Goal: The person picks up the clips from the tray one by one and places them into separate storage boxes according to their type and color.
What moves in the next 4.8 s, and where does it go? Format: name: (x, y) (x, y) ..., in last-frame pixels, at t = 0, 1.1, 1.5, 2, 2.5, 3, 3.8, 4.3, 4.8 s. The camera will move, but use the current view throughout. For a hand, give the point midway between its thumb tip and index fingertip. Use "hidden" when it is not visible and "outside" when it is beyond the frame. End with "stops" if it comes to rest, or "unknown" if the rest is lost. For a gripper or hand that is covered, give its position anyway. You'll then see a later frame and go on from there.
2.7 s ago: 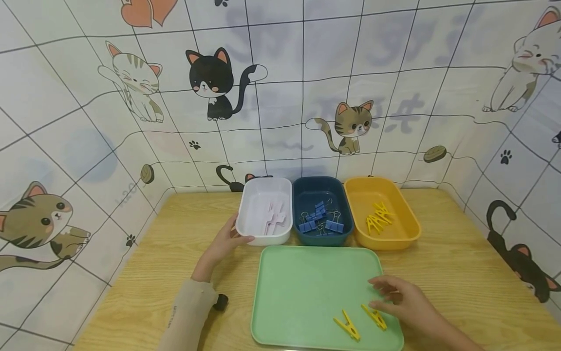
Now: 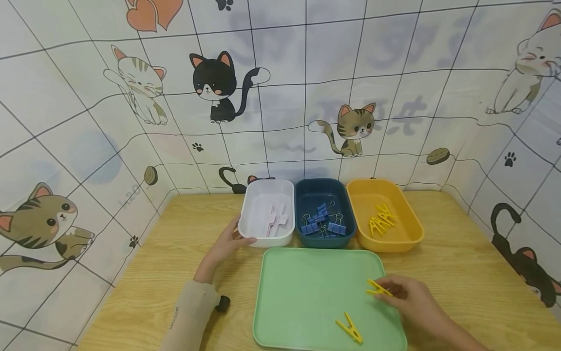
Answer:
yellow clothespin: (380, 290) (382, 251) (384, 240) (388, 228) (393, 218) (397, 209) (395, 198) (393, 195) (388, 224)
right hand: (378, 291) (387, 257) (392, 246) (396, 233) (400, 220) (403, 211) (402, 199) stops

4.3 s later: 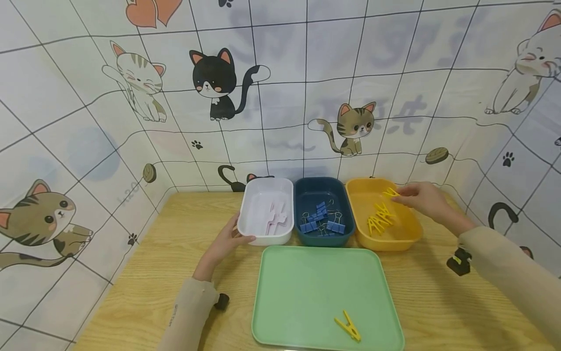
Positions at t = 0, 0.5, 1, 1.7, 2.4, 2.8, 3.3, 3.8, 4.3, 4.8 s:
yellow clothespin: (393, 194) (387, 224) stops
right hand: (399, 195) (401, 197) (401, 207) (396, 230) (382, 254) (371, 271) (358, 291) (351, 310) (348, 323) (352, 321)

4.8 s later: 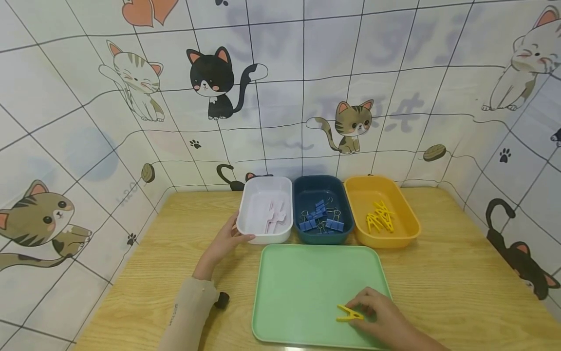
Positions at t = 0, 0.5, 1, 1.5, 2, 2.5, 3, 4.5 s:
yellow clothespin: (352, 314) (350, 308) (353, 296) (357, 280) (363, 265) (371, 250) (376, 237) (385, 213)
right hand: (351, 318) (351, 312) (356, 301) (360, 285) (367, 269) (376, 255) (384, 242) (393, 218)

